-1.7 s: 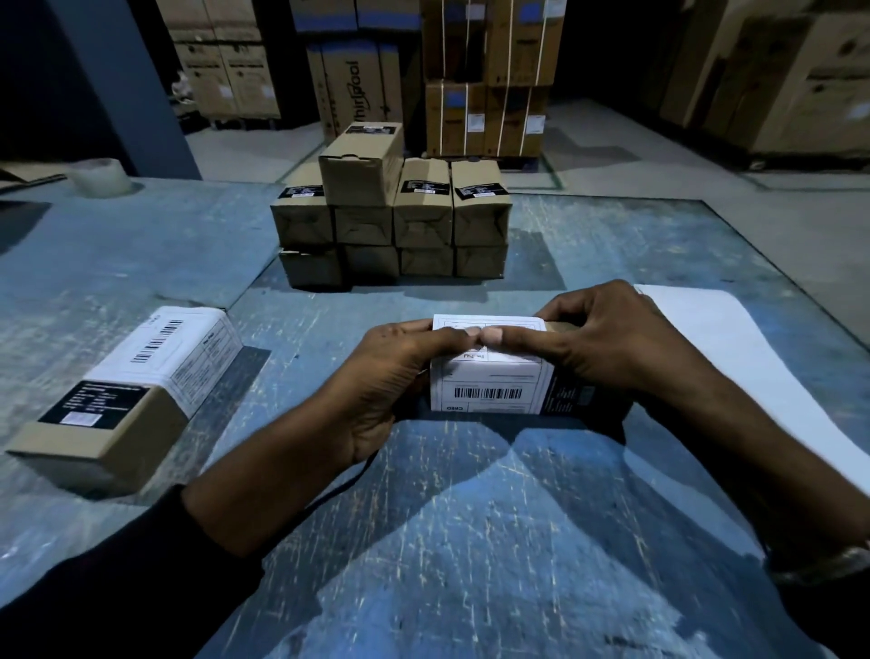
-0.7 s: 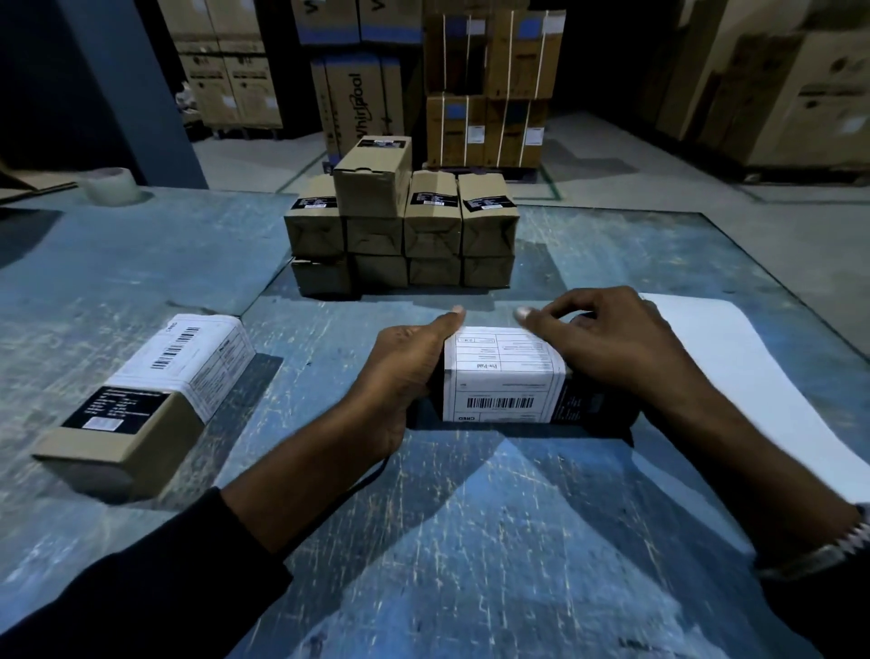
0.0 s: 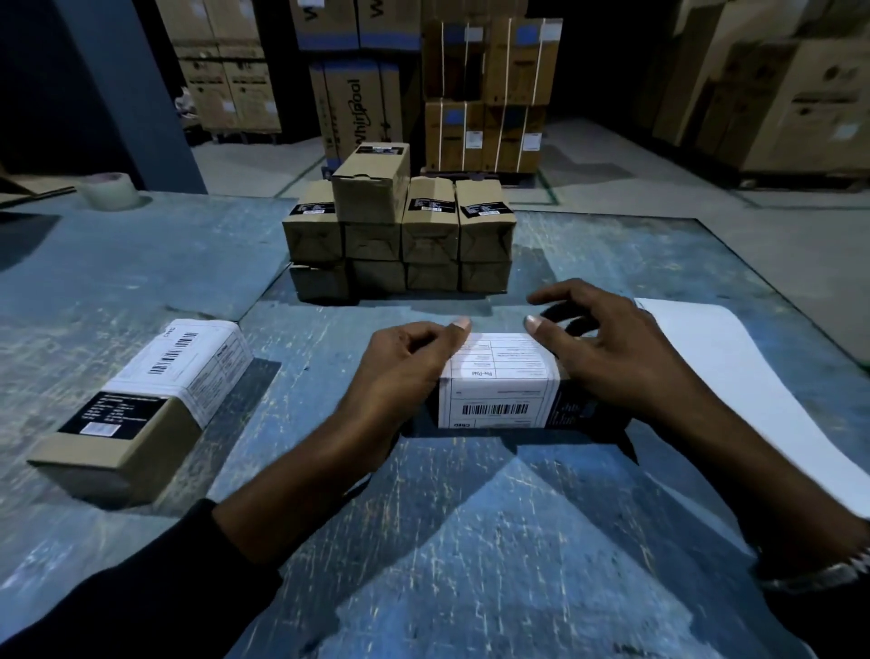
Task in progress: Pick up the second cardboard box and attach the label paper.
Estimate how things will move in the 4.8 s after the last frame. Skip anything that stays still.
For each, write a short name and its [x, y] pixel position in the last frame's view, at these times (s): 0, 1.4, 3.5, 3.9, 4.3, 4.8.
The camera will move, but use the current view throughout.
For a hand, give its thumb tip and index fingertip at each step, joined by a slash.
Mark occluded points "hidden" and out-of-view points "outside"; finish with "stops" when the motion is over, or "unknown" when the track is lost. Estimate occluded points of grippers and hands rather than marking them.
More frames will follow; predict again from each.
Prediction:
small cardboard box with white label: [506, 380] [496, 382] hidden [484, 321] [491, 316] [488, 324]
left hand: [472, 319]/[473, 338] [436, 325]/[436, 320] unknown
right hand: [527, 314]/[527, 301] [525, 328]/[548, 362] unknown

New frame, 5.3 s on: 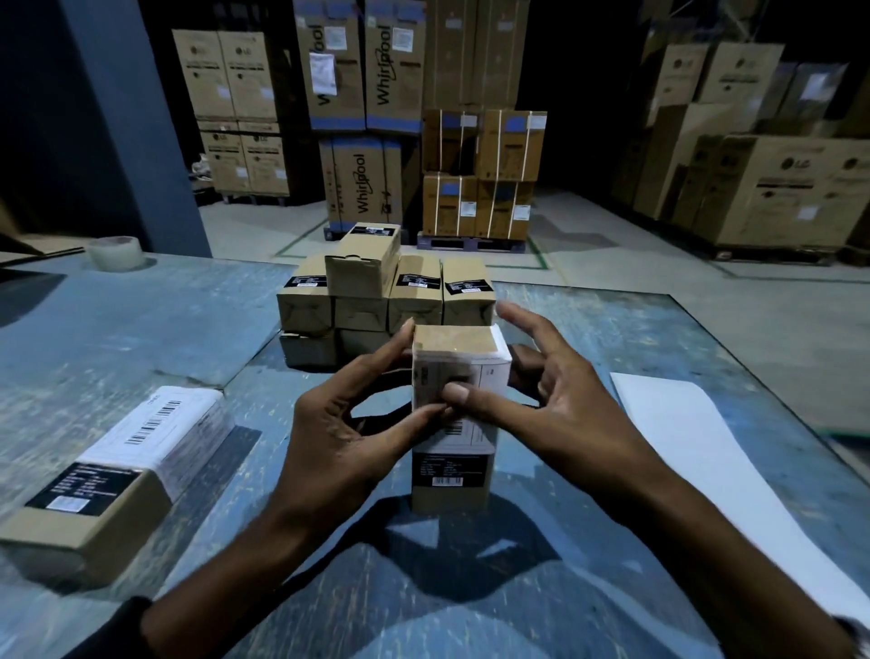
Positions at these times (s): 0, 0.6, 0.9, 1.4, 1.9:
small cardboard box with white label: [457, 419] [436, 415] stops
left hand: [436, 414]/[407, 320] [390, 365]/[394, 324] [403, 360]/[408, 326] [434, 378]/[406, 282] [425, 357]/[422, 295]
right hand: [450, 393]/[495, 295] [452, 403]/[448, 341] [458, 403]/[452, 338] [463, 394]/[455, 337] [464, 410]/[452, 342]

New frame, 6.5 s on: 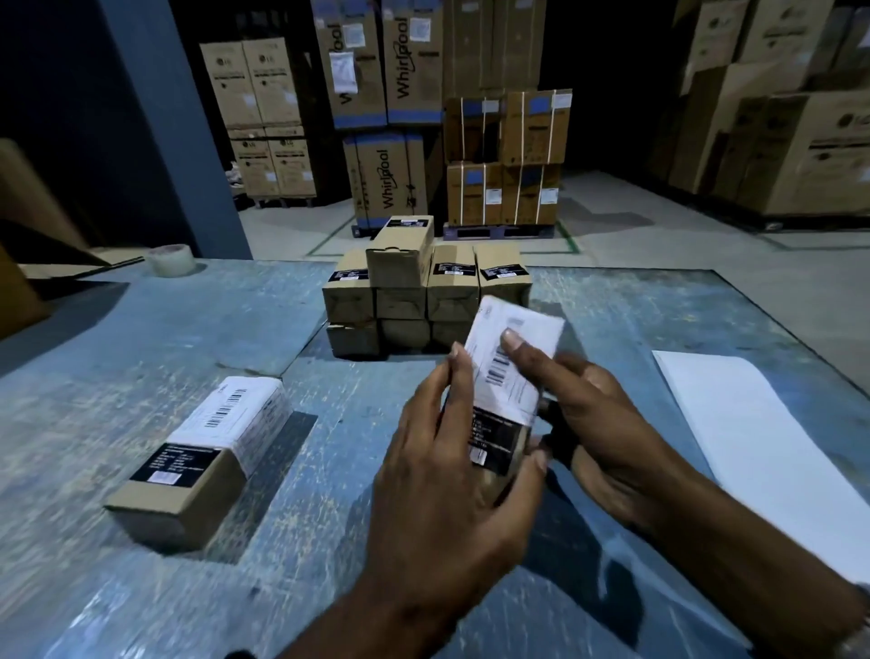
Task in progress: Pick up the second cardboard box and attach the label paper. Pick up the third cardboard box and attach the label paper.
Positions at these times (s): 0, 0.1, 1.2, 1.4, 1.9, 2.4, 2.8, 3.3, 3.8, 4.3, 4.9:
small cardboard box with white label: [500, 401] [473, 430] [290, 436] [290, 430] [273, 445] stops
small cardboard box with black sticker: [400, 249] [400, 249] [400, 249] [400, 249] [410, 239] [444, 256] [524, 446] [575, 498] [551, 501] [527, 496] [527, 496]
long white strip of label paper: [761, 455] [761, 455] [761, 455] [761, 455] [761, 455] [761, 455] [761, 455] [761, 455] [761, 455] [761, 455] outside
right hand: [507, 346]/[489, 350] [479, 368]/[464, 387] [464, 460]/[470, 426] [464, 461]/[468, 426] [497, 413]/[503, 410] [550, 345]/[545, 358] [551, 390]/[563, 414] [562, 392]/[576, 412] [581, 371]/[566, 387] [743, 347]/[713, 344] outside/[867, 537]

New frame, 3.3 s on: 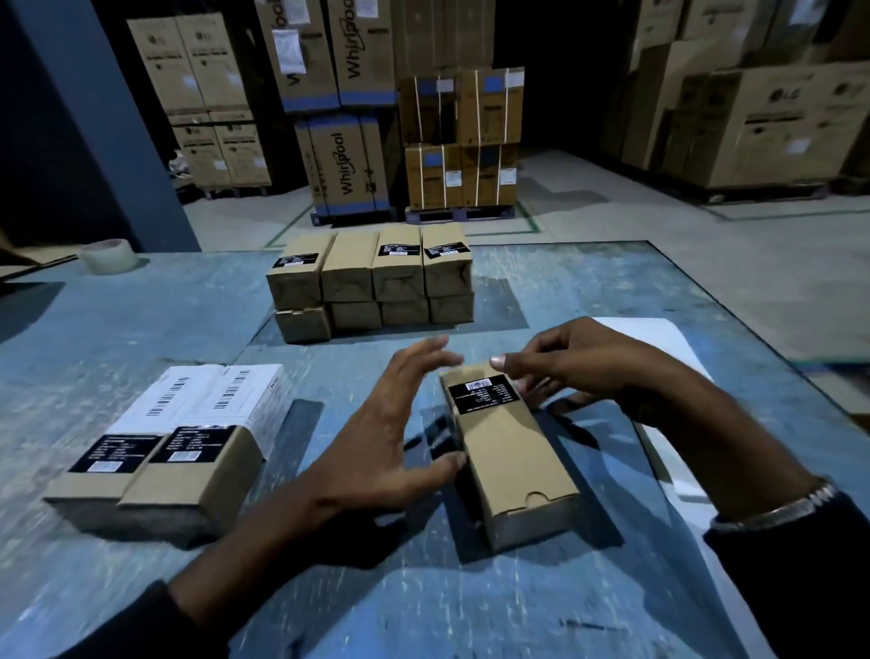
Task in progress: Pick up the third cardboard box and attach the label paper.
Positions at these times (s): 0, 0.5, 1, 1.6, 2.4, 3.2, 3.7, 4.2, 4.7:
small cardboard box with black sticker: [506, 451] [482, 455] [460, 453] stops
long white strip of label paper: [666, 435] [666, 435] [666, 435] [767, 505] [632, 373] [687, 430] [698, 489] [693, 492] [687, 475]
white barcode shipping label: hidden hidden hidden hidden [720, 494] [724, 498] [711, 517] stops
left hand: [462, 447]/[459, 360] [479, 490]/[464, 363] [701, 583]/[687, 535] [798, 626]/[748, 601] [723, 462]/[656, 418] [719, 468]/[670, 442] outside/[659, 548] [742, 623]/[705, 596] [745, 657]/[705, 613]
right hand: [491, 357]/[509, 375] [505, 336]/[496, 352] [634, 302]/[615, 302] [796, 493]/[744, 459] [621, 187]/[635, 176] [720, 429]/[718, 403] [729, 642]/[687, 550] [735, 608]/[712, 559] [738, 597]/[722, 580]

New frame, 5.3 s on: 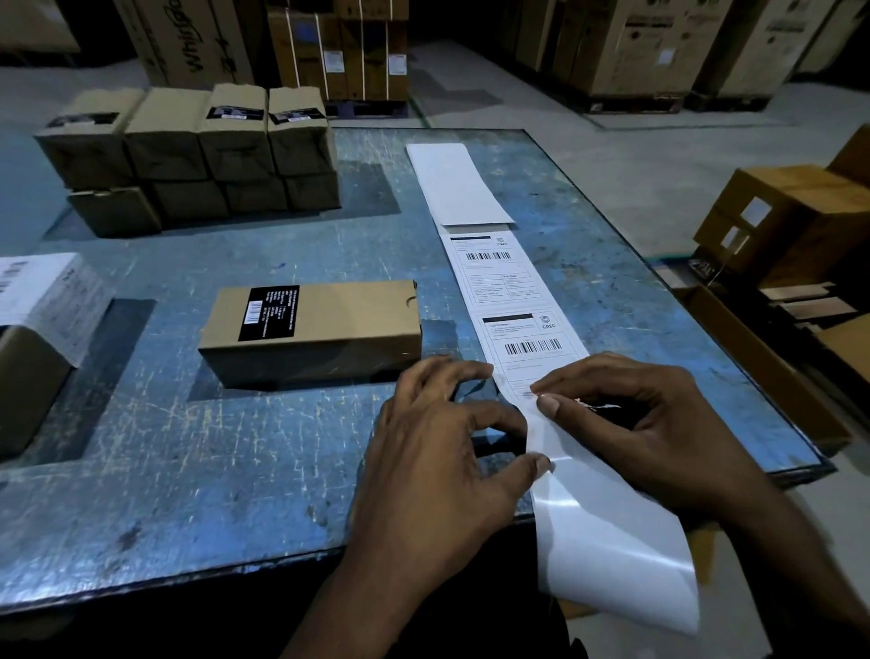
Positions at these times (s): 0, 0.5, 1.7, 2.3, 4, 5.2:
long white strip of label paper: [514, 310] [516, 304] [535, 355] [560, 344] [538, 311] [538, 311]
white barcode shipping label: [541, 360] [546, 356] [594, 320] [622, 262] [373, 283] [364, 320]
left hand: [552, 458]/[532, 428] [573, 448]/[522, 407] [563, 413]/[532, 230] [578, 434]/[550, 234] [295, 191]/[324, 204] [315, 244]/[311, 262]
right hand: [554, 407]/[542, 398] [582, 364]/[567, 364] [610, 267]/[609, 284] [701, 188]/[693, 196] [461, 284]/[450, 265] [418, 373]/[441, 331]

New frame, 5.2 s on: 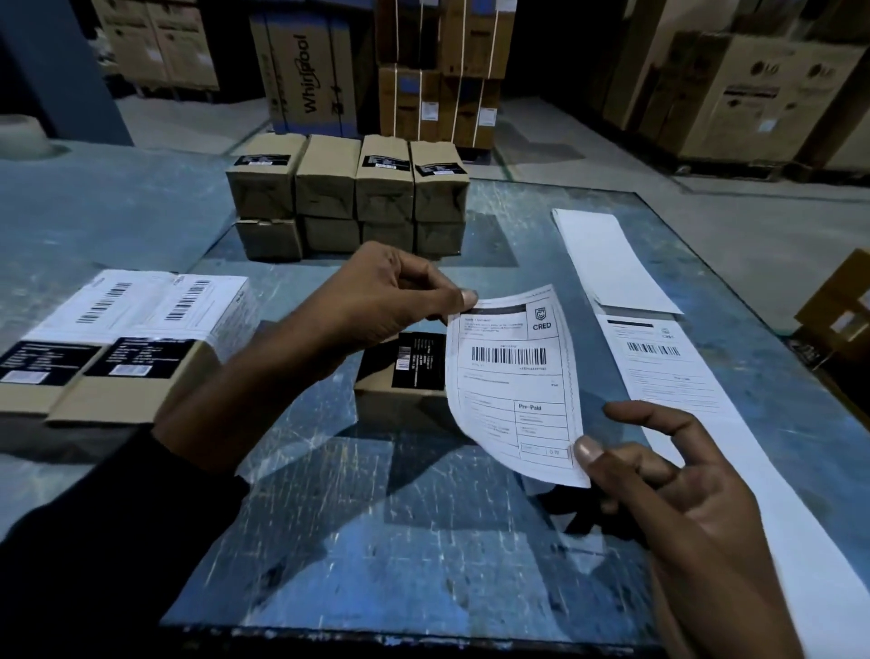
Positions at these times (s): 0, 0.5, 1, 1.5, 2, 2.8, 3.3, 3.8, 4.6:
white barcode shipping label: [514, 385] [509, 387] [508, 389] [509, 387] [508, 395] [502, 380] [486, 390] [503, 362] [504, 364]
left hand: [469, 299]/[457, 315] [463, 308]/[446, 327] [464, 310]/[452, 327] [466, 313]/[455, 330] [471, 321]/[458, 336] [440, 332]/[425, 327] [407, 335]/[415, 327] [403, 347]/[413, 326] [388, 335]/[404, 326]
right hand: [584, 457]/[601, 411] [572, 449]/[596, 421] [580, 446]/[601, 418] [577, 444]/[602, 421] [571, 445]/[596, 426] [465, 335]/[458, 341] [494, 408]/[514, 327] [390, 390]/[412, 328] [402, 396]/[438, 321]

